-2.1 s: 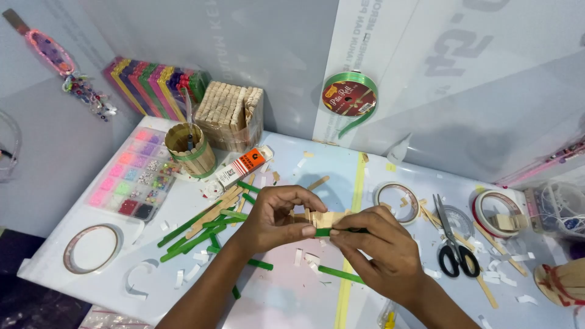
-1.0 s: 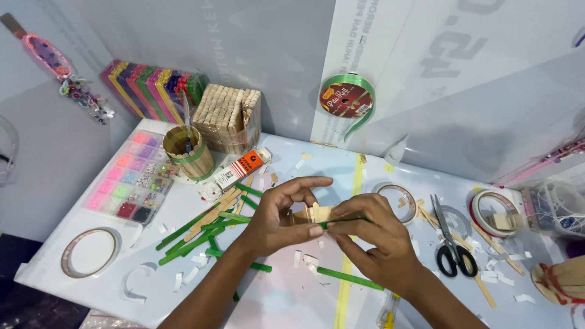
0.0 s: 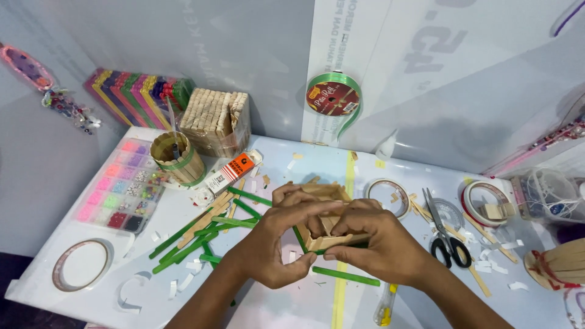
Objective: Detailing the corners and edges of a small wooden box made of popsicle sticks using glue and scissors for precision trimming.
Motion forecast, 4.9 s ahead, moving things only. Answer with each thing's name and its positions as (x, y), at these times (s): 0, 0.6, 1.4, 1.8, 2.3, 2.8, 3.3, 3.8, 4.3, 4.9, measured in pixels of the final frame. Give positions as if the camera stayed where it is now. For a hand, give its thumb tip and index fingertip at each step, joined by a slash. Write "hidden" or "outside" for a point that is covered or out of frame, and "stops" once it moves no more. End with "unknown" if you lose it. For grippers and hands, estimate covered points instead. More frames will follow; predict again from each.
wooden popsicle-stick box: (324, 219) (358, 197) (362, 203) (361, 209) (339, 202) (329, 197) stops
green popsicle stick: (342, 247) hidden hidden hidden hidden (328, 229) (336, 227) stops
left hand: (311, 255)/(340, 205) (328, 237)/(353, 214) (333, 248)/(343, 204) (333, 262)/(315, 168) (318, 249)/(311, 163) (307, 238)/(302, 162) (307, 238)/(299, 162) (308, 239)/(300, 165) (311, 241)/(305, 170) (309, 241)/(303, 171)
right hand: (326, 257)/(332, 246) (342, 235)/(351, 239) (346, 243)/(354, 245) (341, 249)/(353, 247) (328, 235)/(338, 235) (331, 228)/(333, 222) (361, 227)/(367, 223) stops

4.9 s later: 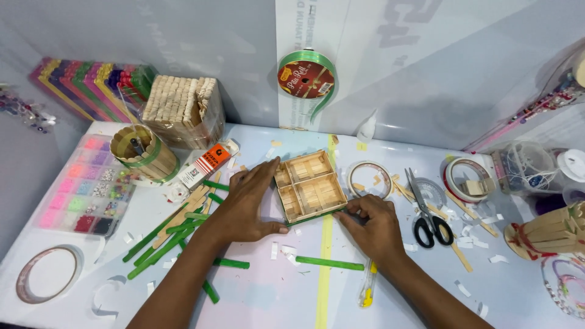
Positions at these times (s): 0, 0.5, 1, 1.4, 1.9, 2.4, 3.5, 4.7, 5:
wooden popsicle-stick box: (310, 187) (309, 187) (307, 184) (306, 182) (306, 182) (311, 184) (307, 195) (335, 222) (350, 226)
green popsicle stick: (317, 216) (318, 217) (318, 216) (321, 224) (328, 225) (359, 205) (400, 198) (377, 201) (393, 189)
left hand: (289, 233)/(279, 160) (289, 233)/(278, 161) (291, 229)/(276, 158) (286, 210)/(291, 196) (315, 223)/(313, 216) (302, 229)/(295, 213) (289, 184)/(285, 201) (300, 202)/(298, 212) (320, 211)/(316, 221)
right hand: (339, 216)/(348, 211) (344, 216)/(348, 207) (345, 215)/(341, 212) (354, 239)/(355, 235) (346, 232)/(342, 218) (370, 214)/(363, 218) (401, 199)/(385, 216) (400, 215)/(386, 200) (411, 201)/(401, 189)

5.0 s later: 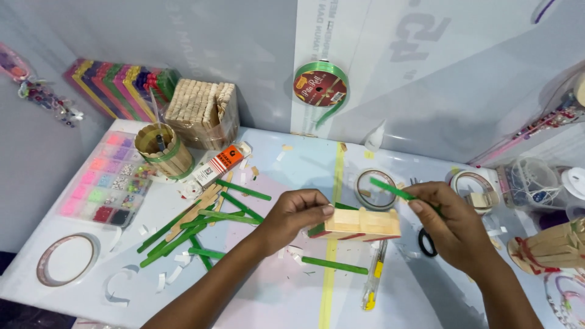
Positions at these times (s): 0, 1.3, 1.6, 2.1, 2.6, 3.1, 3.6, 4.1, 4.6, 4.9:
wooden popsicle-stick box: (358, 225) (295, 168) (286, 161) (312, 176) (336, 213) (322, 213) (324, 212) (330, 211) stops
green popsicle stick: (400, 194) (303, 219) (316, 187) (344, 181) (378, 174) (333, 209) (334, 209) (339, 208) (341, 212) (340, 213)
left hand: (331, 210)/(326, 219) (244, 163)/(253, 170) (237, 153)/(246, 160) (268, 165)/(274, 172) (305, 198)/(307, 207) (304, 198)/(300, 210) (301, 208)/(306, 207) (305, 209)/(307, 207) stops
right hand: (417, 205)/(408, 194) (318, 217)/(312, 218) (331, 191)/(327, 191) (334, 192)/(330, 189) (390, 185)/(384, 173) (342, 218)/(334, 206) (342, 214)/(334, 202) (359, 211)/(350, 197) (364, 215)/(354, 201) (363, 215)/(354, 202)

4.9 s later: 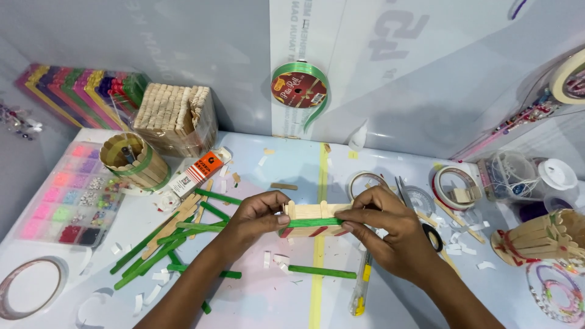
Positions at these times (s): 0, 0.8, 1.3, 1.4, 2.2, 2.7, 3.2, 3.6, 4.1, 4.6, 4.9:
wooden popsicle-stick box: (315, 220) (317, 219) (316, 219) (316, 218) (310, 218) (306, 218) stops
green popsicle stick: (324, 222) (322, 219) (321, 219) (321, 218) (316, 218) (314, 217) stops
right hand: (347, 224)/(337, 211) (341, 221)/(337, 206) (340, 219)/(337, 207) (339, 219)/(335, 207) (330, 225)/(308, 218) (328, 224)/(306, 218) (339, 221)/(306, 214) (333, 219)/(306, 214) (327, 222)/(307, 212) (326, 222)/(306, 214) (323, 225)/(304, 216)

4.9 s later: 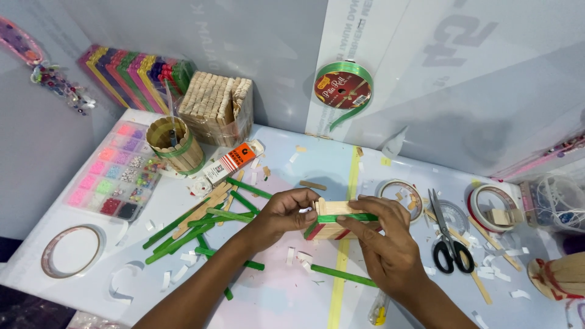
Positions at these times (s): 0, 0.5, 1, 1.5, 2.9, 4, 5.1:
wooden popsicle-stick box: (338, 219) (338, 220) (338, 219) (339, 219) (338, 219) (367, 218) (355, 215)
green popsicle stick: (348, 218) (348, 217) (346, 216) (348, 216) (350, 215) (391, 198) (377, 209)
left hand: (316, 214)/(319, 214) (317, 214)/(320, 215) (312, 202)/(317, 191) (325, 228)/(317, 217) (316, 216)/(321, 212) (382, 198)/(380, 204) (342, 191)/(331, 204)
right hand: (359, 230)/(341, 218) (358, 230)/(341, 219) (359, 227)/(340, 217) (357, 227)/(342, 216) (361, 226)/(342, 216) (395, 204)/(394, 197) (388, 215)/(370, 209)

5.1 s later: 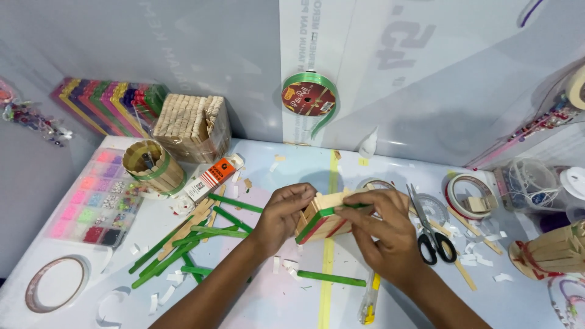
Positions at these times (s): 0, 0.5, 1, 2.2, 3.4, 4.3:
wooden popsicle-stick box: (325, 218) (322, 220) (320, 219) (335, 220) (336, 222) (342, 224)
green popsicle stick: (344, 209) (331, 215) (333, 212) (339, 218) (333, 220) (344, 224)
left hand: (312, 195)/(303, 209) (305, 203)/(300, 215) (314, 212)/(303, 218) (317, 222)/(307, 225) (320, 210)/(320, 196) (340, 230)/(334, 231)
right hand: (356, 214)/(337, 210) (340, 223)/(320, 216) (339, 221)/(316, 213) (358, 217)/(363, 196) (344, 218)/(346, 221) (348, 220)/(350, 223)

